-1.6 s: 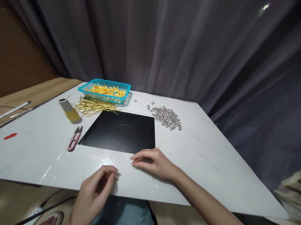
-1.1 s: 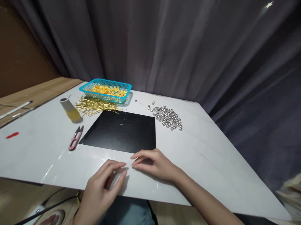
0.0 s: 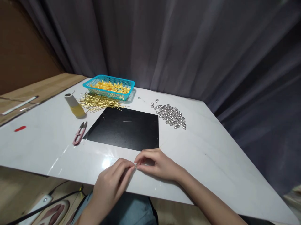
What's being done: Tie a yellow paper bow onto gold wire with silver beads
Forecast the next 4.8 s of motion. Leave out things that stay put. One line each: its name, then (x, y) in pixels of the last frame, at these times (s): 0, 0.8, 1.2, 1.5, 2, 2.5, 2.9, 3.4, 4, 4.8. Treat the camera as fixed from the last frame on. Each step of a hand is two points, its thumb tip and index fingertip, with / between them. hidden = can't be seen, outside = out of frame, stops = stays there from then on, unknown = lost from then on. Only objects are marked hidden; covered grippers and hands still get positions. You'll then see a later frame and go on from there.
long gold thread with needle: hidden hidden hidden hidden (133, 136) (122, 140) (129, 134) (129, 134) (122, 138) (126, 132)
short gold thread scrap: (135, 164) (134, 168) (134, 168) (135, 167) (159, 149) hidden hidden hidden hidden hidden
left hand: (130, 170)/(133, 170) (127, 167)/(129, 170) (128, 167)/(128, 170) (128, 167)/(128, 169) (129, 170)/(131, 172) (126, 172)/(129, 177) (123, 174)/(126, 178) (89, 154)/(90, 148) (91, 151)/(89, 153) (124, 138)/(127, 136)
right hand: (138, 168)/(134, 165) (139, 167)/(138, 168) (139, 167)/(139, 168) (141, 165)/(141, 167) (163, 142)/(163, 145) (129, 138)/(129, 137) (96, 147)/(96, 143) (147, 123)/(148, 123) (154, 129)/(152, 130) (140, 131)/(140, 135)

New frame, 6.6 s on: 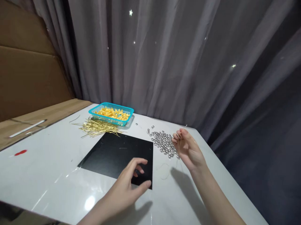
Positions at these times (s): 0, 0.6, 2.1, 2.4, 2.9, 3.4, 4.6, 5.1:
long gold thread with needle: (177, 156) (159, 155) (134, 155) (140, 154) (144, 157) (143, 158) (133, 163) (142, 165)
left hand: (146, 182)/(147, 165) (153, 179)/(154, 159) (112, 173)/(112, 185) (126, 173)/(126, 177) (134, 174)/(133, 183) (130, 177)/(128, 185) (106, 193)/(108, 199) (122, 206)/(126, 211)
right hand: (183, 130)/(181, 131) (168, 119)/(165, 119) (171, 122)/(172, 123) (170, 122)/(171, 124) (173, 123)/(174, 126) (175, 123)/(177, 126) (158, 131)/(160, 131) unknown

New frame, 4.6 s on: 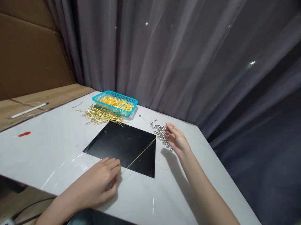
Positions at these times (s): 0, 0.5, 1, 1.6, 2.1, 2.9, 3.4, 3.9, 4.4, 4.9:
long gold thread with needle: (142, 153) (146, 156) stops
yellow bow: hidden hidden hidden hidden hidden hidden hidden (134, 139) (142, 144) (142, 144)
left hand: (113, 178)/(114, 183) (128, 190)/(131, 195) (133, 198)/(138, 198) (105, 135)/(106, 138) unknown

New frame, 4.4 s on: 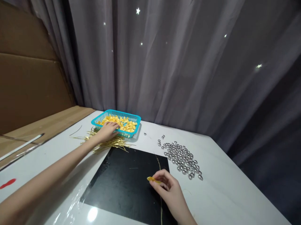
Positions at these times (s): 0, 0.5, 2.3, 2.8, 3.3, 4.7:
yellow bow: (153, 180) (154, 180) (153, 182) (152, 186) (142, 199) (137, 218)
blue basket of yellow bows: (116, 124) (117, 119) hidden (110, 136) stops
left hand: (122, 133)/(123, 129) (119, 128)/(120, 123) unknown
right hand: (150, 180)/(154, 180) (151, 179)/(154, 180) (151, 180)/(153, 183) (150, 184)/(150, 188) (139, 206)/(138, 194) (141, 216)/(143, 221)

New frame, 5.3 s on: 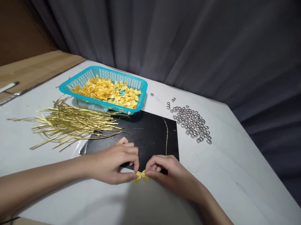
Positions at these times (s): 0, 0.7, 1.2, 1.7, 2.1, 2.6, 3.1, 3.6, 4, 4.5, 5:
long gold thread with needle: (166, 139) (166, 139) (166, 139) (166, 139) (166, 139) (166, 139) (166, 154) (161, 180) (160, 182) (144, 157) (148, 159)
yellow bow: (141, 176) (140, 180) (140, 180) (142, 170) (145, 164) (142, 154) (140, 147) (138, 149) (140, 151) (138, 149) (138, 157)
left hand: (137, 178)/(136, 174) (137, 176)/(134, 179) (137, 176)/(134, 178) (142, 170)/(142, 162) (146, 164)/(145, 154) (142, 155)/(142, 150) (140, 149)/(140, 144) (139, 148)/(140, 148) (138, 148)/(138, 142) (142, 152)/(143, 151) (135, 152)/(134, 157)
right hand: (146, 172)/(147, 178) (145, 176)/(149, 183) (146, 177)/(150, 183) (144, 175)/(148, 169) (147, 165)/(150, 160) (170, 126)/(168, 127) (159, 117)/(159, 114) (150, 150)/(154, 152) (142, 154)/(147, 154) (141, 158)/(145, 159) (166, 147)/(170, 148)

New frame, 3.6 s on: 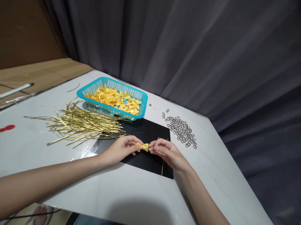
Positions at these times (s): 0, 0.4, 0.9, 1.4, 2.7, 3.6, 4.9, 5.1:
long gold thread with needle: (162, 166) (161, 168) (150, 150) (153, 150) (143, 160) (141, 160) (150, 169) (156, 178)
yellow bow: (143, 147) (144, 149) (143, 147) (141, 155) (141, 152) (142, 152) (143, 161) (144, 164)
left hand: (144, 146)/(143, 147) (143, 147)/(142, 143) (146, 149)/(145, 150) (138, 151)/(137, 155) (138, 150)/(135, 153) (138, 150)/(135, 154) (141, 160)/(139, 163) (143, 162)/(141, 165)
right hand: (153, 146)/(155, 149) (147, 150)/(149, 151) (146, 153)/(149, 155) (165, 145)/(167, 147) (149, 155)/(147, 160) (148, 157)/(145, 165) (145, 164)/(145, 165) (147, 162)/(151, 165)

